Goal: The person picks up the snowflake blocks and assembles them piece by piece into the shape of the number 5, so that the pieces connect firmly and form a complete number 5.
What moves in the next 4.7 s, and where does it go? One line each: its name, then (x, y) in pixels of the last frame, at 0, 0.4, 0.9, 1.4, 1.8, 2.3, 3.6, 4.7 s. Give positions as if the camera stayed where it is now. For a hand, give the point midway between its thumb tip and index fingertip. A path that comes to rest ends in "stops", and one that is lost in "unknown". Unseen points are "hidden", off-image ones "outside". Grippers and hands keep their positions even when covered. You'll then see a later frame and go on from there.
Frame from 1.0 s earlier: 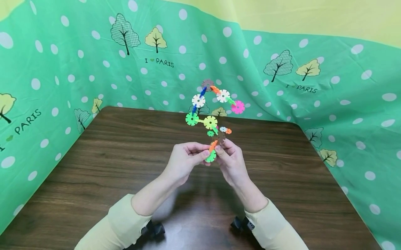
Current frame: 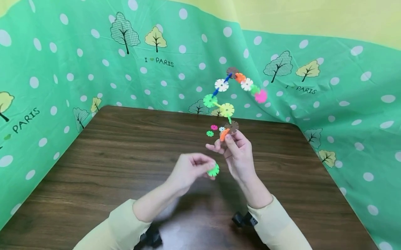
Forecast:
multicolored snowflake block assembly: (227, 110) (221, 109) (216, 115) (217, 118) (220, 116) (219, 117) (229, 115) (224, 126)
right hand: (229, 137) (229, 135) (224, 139) (221, 141) (223, 140) (224, 142) (229, 140) (224, 151)

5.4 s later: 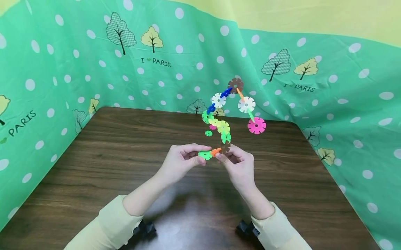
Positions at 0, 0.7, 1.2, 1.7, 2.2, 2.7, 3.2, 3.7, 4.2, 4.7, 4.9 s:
multicolored snowflake block assembly: (223, 128) (221, 121) (211, 129) (213, 130) (209, 134) (209, 135) (204, 136) (198, 130) (200, 135) (204, 135) (203, 134)
green snowflake block: (206, 155) (211, 150) (213, 162) (214, 162) (213, 166) (215, 165) (210, 168) (215, 177) (214, 162) (210, 166) (212, 167)
left hand: (216, 155) (208, 137) (202, 130) (206, 130) (208, 130) (212, 134) (219, 139) (215, 135) (215, 139) (218, 142) (219, 140)

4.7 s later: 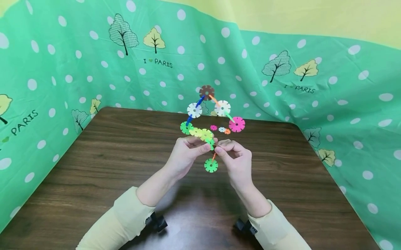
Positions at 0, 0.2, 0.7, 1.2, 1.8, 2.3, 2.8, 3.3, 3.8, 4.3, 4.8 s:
multicolored snowflake block assembly: (206, 135) (205, 134) (205, 132) (209, 131) (219, 125) (215, 128) (212, 130) (214, 127) (214, 125) (211, 124) (215, 124)
green snowflake block: (211, 165) (214, 166) (215, 165) (218, 163) (212, 159) (209, 152) (209, 153) (211, 151) stops
left hand: (219, 141) (220, 140) (219, 138) (225, 152) (227, 152) (225, 147) (225, 148) (221, 147) (216, 148) stops
right hand: (222, 150) (223, 148) (225, 146) (230, 143) (239, 138) (234, 142) (234, 144) (234, 140) (230, 140) (223, 140) (221, 140)

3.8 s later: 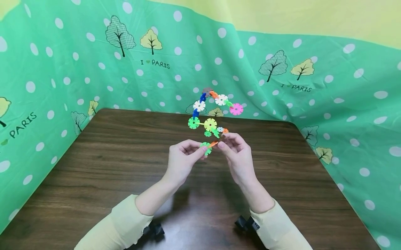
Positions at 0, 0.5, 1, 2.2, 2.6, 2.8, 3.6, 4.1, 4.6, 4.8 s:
green snowflake block: (206, 149) (206, 147) (208, 148) (205, 147) (204, 147) (204, 147) (206, 148) (207, 148) (209, 143) (212, 143)
right hand: (226, 140) (220, 140) (218, 140) (219, 140) (218, 141) (217, 142) (218, 143) (218, 146) (221, 144) (223, 148)

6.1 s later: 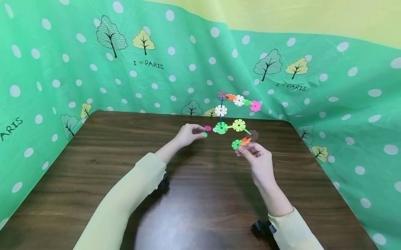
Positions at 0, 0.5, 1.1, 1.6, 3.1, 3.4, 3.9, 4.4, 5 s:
multicolored snowflake block assembly: (239, 125) (241, 124) (243, 122) (240, 123) (211, 122) (212, 123) (215, 126) (218, 127) (210, 127)
green snowflake block: (237, 144) (239, 143) (241, 142) (238, 143) (209, 142) (209, 143) (207, 145) (206, 146) (208, 150)
green snowflake block: (204, 135) (205, 135) (203, 142) (202, 147) (201, 148) (199, 147) (198, 147) (198, 148) (200, 155)
left hand: (211, 133) (209, 137) (209, 143) (209, 148) (207, 151) (205, 149) (203, 148) (207, 150) (199, 130)

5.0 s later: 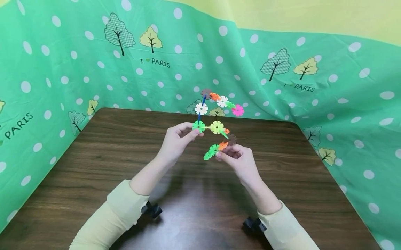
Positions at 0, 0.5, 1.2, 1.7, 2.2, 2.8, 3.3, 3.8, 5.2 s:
multicolored snowflake block assembly: (217, 127) (213, 128) (208, 127) (202, 123) (195, 122) (195, 125) (196, 127) (194, 126) (203, 120)
green snowflake block: (214, 150) (218, 154) (214, 148) (206, 144) (200, 143) (200, 146) (199, 148) (198, 147) (209, 144)
green snowflake block: (208, 156) (216, 162) (212, 155) (203, 150) (196, 149) (195, 153) (195, 155) (193, 154) (205, 153)
orange snowflake block: (227, 131) (227, 131) (227, 131) (227, 131) (227, 131) (226, 132) (227, 135) (226, 135) (211, 153)
left hand: (206, 130) (202, 130) (199, 130) (193, 127) (187, 126) (186, 128) (186, 129) (185, 129) (194, 125)
right hand: (224, 154) (228, 156) (225, 149) (221, 143) (234, 129) (236, 130) (237, 136) (235, 136) (217, 153)

